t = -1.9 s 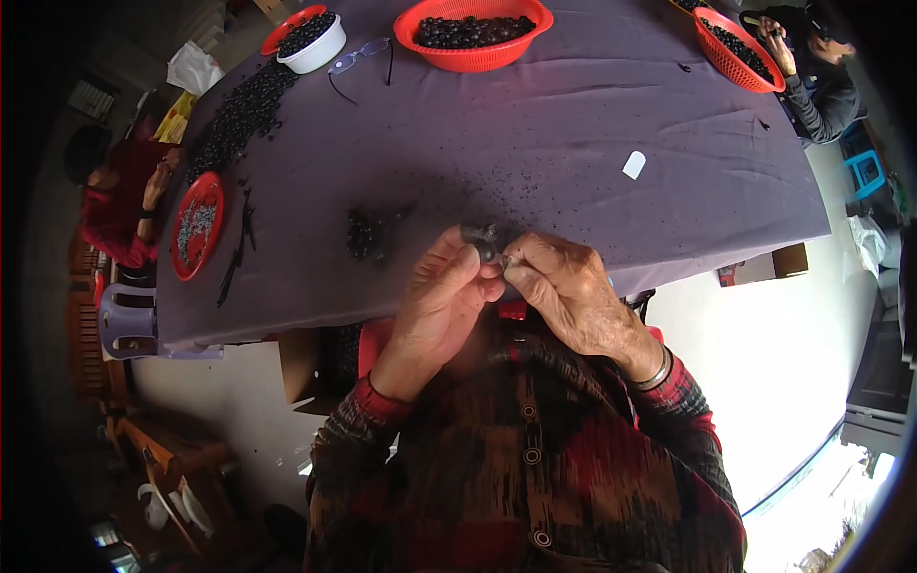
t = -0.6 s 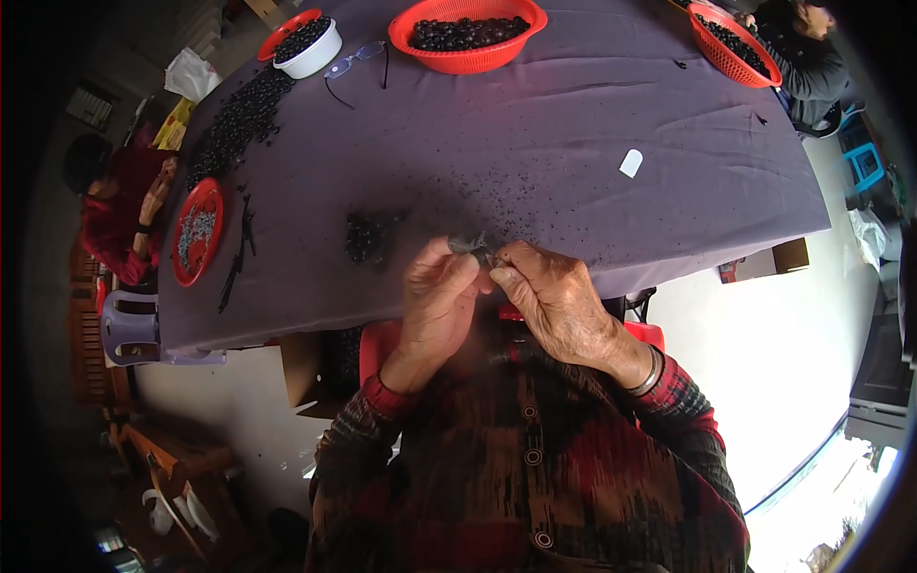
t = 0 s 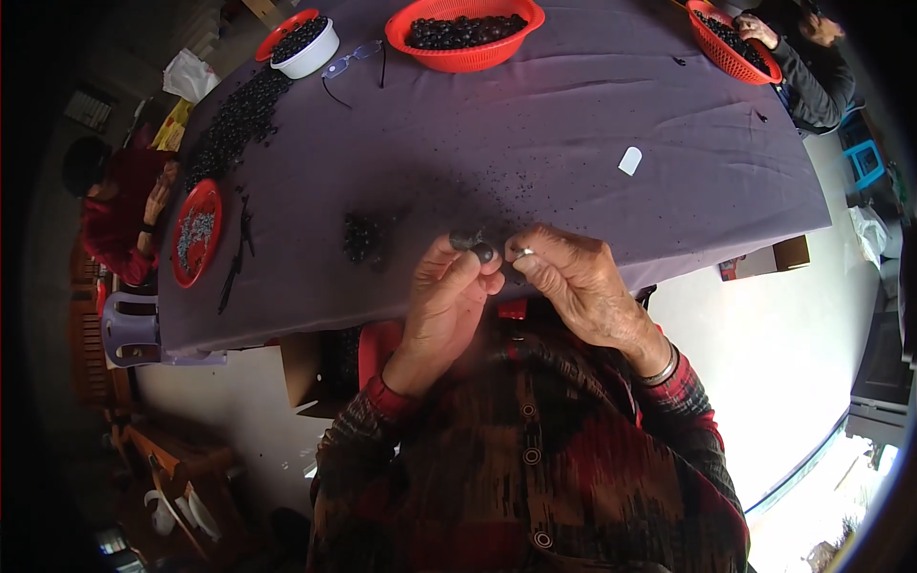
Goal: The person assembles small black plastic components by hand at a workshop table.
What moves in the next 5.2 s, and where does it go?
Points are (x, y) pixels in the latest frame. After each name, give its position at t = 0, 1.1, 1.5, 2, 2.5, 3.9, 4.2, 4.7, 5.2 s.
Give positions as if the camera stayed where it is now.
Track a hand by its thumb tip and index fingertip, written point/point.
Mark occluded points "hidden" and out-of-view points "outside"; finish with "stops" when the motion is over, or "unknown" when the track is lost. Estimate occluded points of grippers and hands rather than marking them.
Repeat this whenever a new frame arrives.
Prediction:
small knife with blue and white handle: (526, 254) hidden hidden (523, 259) (518, 279) (342, 317) (351, 279) (553, 108) (543, 93)
left hand: (471, 258)/(469, 245) (487, 271)/(478, 253) (483, 267)/(476, 250) (476, 247)/(478, 240) (445, 239)/(443, 233) (291, 309)/(290, 295) (266, 321)/(264, 311) (294, 285)/(290, 279) (372, 122)/(372, 116)
right hand: (518, 260)/(515, 259) (505, 266)/(517, 263) (509, 264)/(523, 264) (508, 260)/(509, 232) (504, 267)/(498, 254) (312, 332)/(303, 302) (306, 283)/(309, 274) (506, 60)/(514, 72) (515, 51)/(521, 56)

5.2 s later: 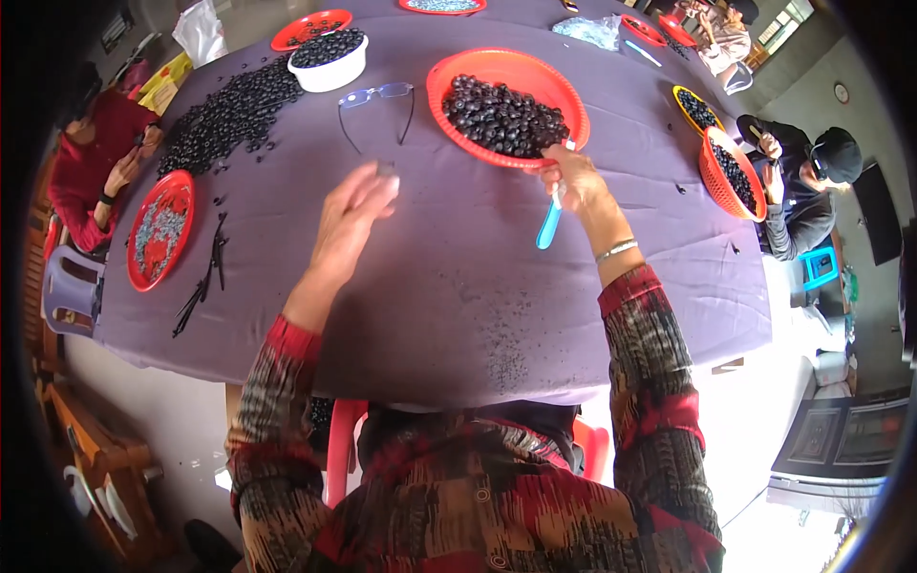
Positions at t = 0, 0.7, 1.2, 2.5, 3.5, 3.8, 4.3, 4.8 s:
small knife with blue and white handle: (556, 198) (569, 238) (561, 242) (570, 235) (575, 222) (582, 231) (544, 196) (517, 214)
large red colander of black parts: (506, 107) (498, 128) (497, 126) (500, 115) stops
large heap of black plastic parts: hidden hidden hidden (495, 227) (495, 227) (495, 227) (497, 238) (494, 246)
left hand: (392, 190)/(390, 177) (424, 136)/(434, 125) (419, 136)/(434, 124) (419, 141)/(423, 120) (414, 120)/(434, 114) (431, 134)/(433, 125) (472, 191)/(466, 176) (491, 207)/(495, 187)
right hand: (544, 148)/(547, 154) (541, 196)/(544, 198) (537, 204)/(534, 204) (548, 198)/(548, 200) (566, 173)/(560, 173) (564, 189)/(555, 184) (548, 201)/(541, 175) (527, 211)/(512, 192)

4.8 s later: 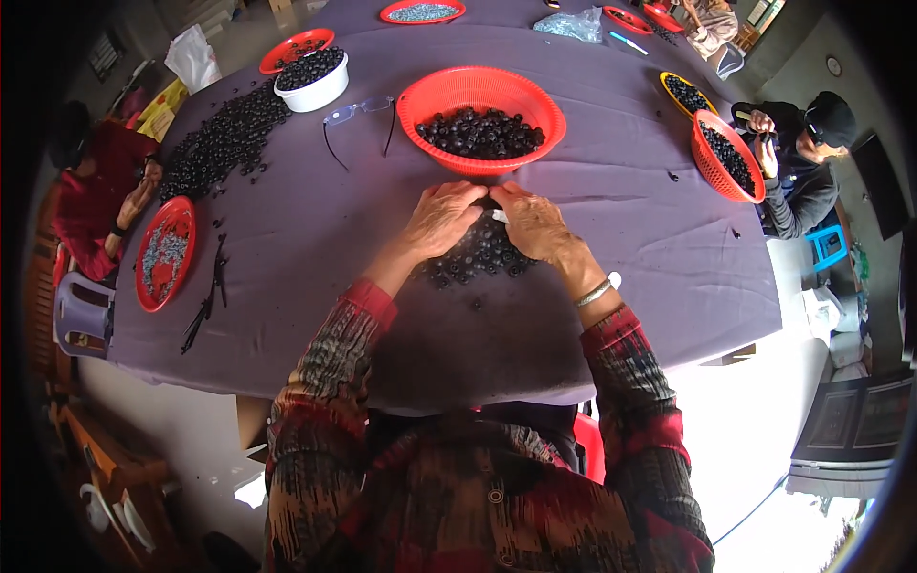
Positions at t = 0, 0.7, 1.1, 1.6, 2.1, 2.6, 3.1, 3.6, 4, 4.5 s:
small knife with blue and white handle: (503, 218) (594, 255) (538, 263) (575, 310) (583, 348) (567, 349) (566, 354) (522, 360) (520, 375) (524, 388)
large heap of black plastic parts: (480, 251) (468, 244) (468, 245) (466, 243) (459, 258) stops
small round black plastic part: hidden hidden hidden hidden hidden hidden (454, 285) (480, 349) (482, 374) (488, 385)
left hand: (476, 213)/(479, 192) (380, 278)/(375, 252) (452, 291)/(444, 249) (489, 287)/(475, 240) (429, 295)/(422, 252) (459, 305)/(456, 284) (457, 297)/(453, 284) (456, 339)/(472, 337) (462, 360)/(485, 363) (475, 386)/(492, 369)
right hand: (513, 214)/(497, 196) (575, 234)/(568, 214) (507, 246)/(504, 219) (539, 281)/(539, 277) (555, 310)/(556, 319) (566, 318)/(553, 311) (557, 322)/(547, 318) (488, 367)/(485, 342) (477, 384)/(478, 365) (485, 390)/(488, 375)

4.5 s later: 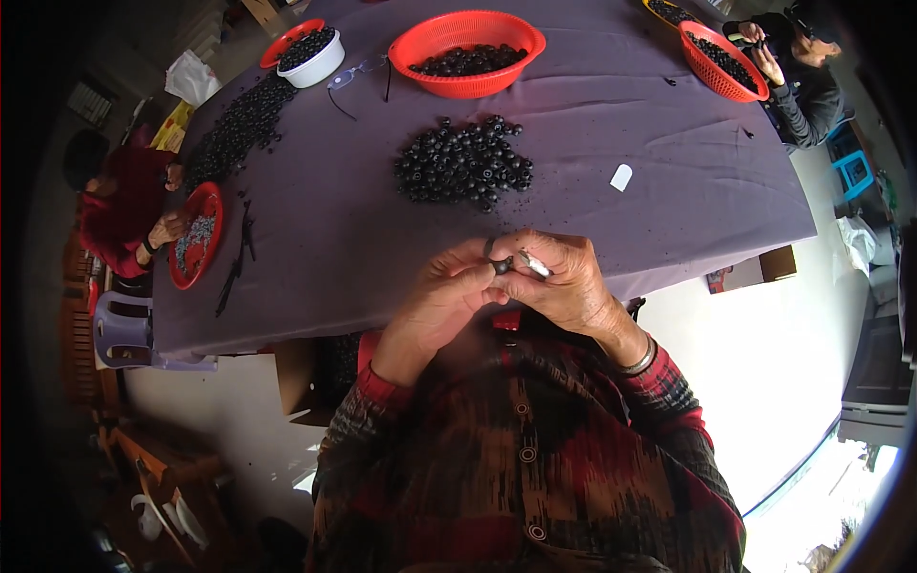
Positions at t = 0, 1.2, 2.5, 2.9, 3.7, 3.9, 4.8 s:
small knife with blue and white handle: (537, 266) (499, 279) (504, 265) (510, 272) (519, 284) (505, 285) (495, 212)
small round black plastic part: (500, 266) (478, 265) (485, 259) (494, 253) (492, 255) (480, 250) (356, 231)
left hand: (487, 270)/(502, 250) (465, 265)/(466, 245) (474, 261)/(470, 247) (487, 260)/(483, 245) (485, 253)/(482, 256) (467, 244)/(464, 244) (412, 217)/(406, 206)
right hand: (499, 275)/(496, 252) (497, 286)/(492, 279) (502, 271)/(498, 271) (517, 241)/(512, 254) (509, 266)/(502, 244) (507, 267)/(496, 251) (483, 220)/(479, 207)

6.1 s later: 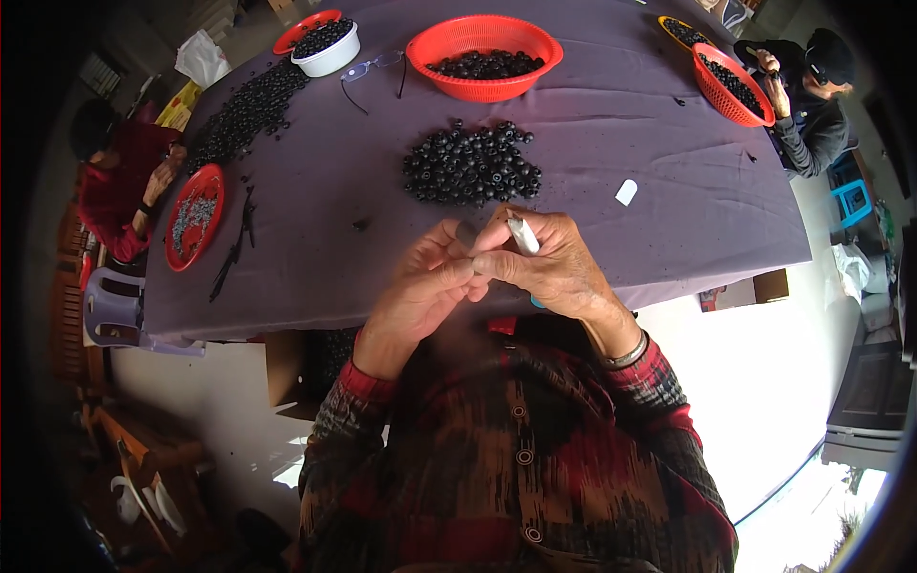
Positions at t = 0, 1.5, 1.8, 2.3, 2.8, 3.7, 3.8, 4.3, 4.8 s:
small knife with blue and white handle: (527, 244) (529, 251) (531, 249) (512, 250) (505, 254) (492, 260) (489, 257) (491, 239) (511, 268)
small round black plastic part: (474, 261) (475, 262) (477, 258) (468, 248) (467, 248) (468, 248) (468, 247) (472, 235) (482, 248)
left hand: (471, 264)/(472, 243) (474, 258)/(478, 229) (471, 258)/(473, 227) (460, 252)/(461, 229) (462, 252)/(461, 232) (459, 253)/(461, 230) (458, 252)/(460, 228) (463, 237)/(469, 217) (474, 241)/(479, 223)
right hand: (477, 262)/(480, 261) (479, 267)/(478, 260) (481, 258)/(478, 251) (511, 254)/(500, 254) unknown

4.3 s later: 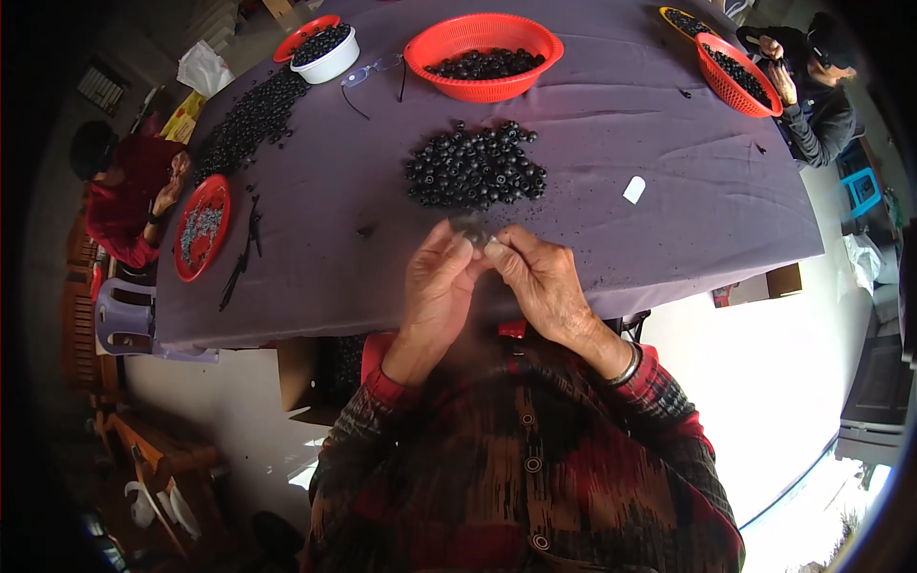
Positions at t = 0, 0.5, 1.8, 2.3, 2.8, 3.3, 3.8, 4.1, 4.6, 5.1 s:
small knife with blue and white handle: (496, 244) (516, 273) (548, 211) (546, 242) (545, 261) (541, 250) (522, 273) (526, 271) (525, 271) hidden
small round black plastic part: hidden hidden hidden (494, 244) (495, 268) (491, 265) (482, 256) (484, 256) (485, 256) (497, 257)
left hand: (467, 242)/(473, 222) (478, 246)/(483, 228) (370, 222)/(361, 215) (471, 251)/(479, 228) (484, 267)/(487, 250) (479, 267)/(487, 255) (467, 255)/(469, 243) (466, 252)/(472, 245) (468, 254)/(474, 244) (485, 257)/(488, 251)
right hand: (495, 246)/(495, 255) (496, 269)/(489, 237) (510, 205)/(512, 190) (500, 254)/(496, 236) (495, 282)/(491, 258) (499, 266)/(494, 253) (502, 279)/(498, 266) (503, 277)/(498, 262) (501, 274)/(497, 264) (522, 237)/(514, 230)

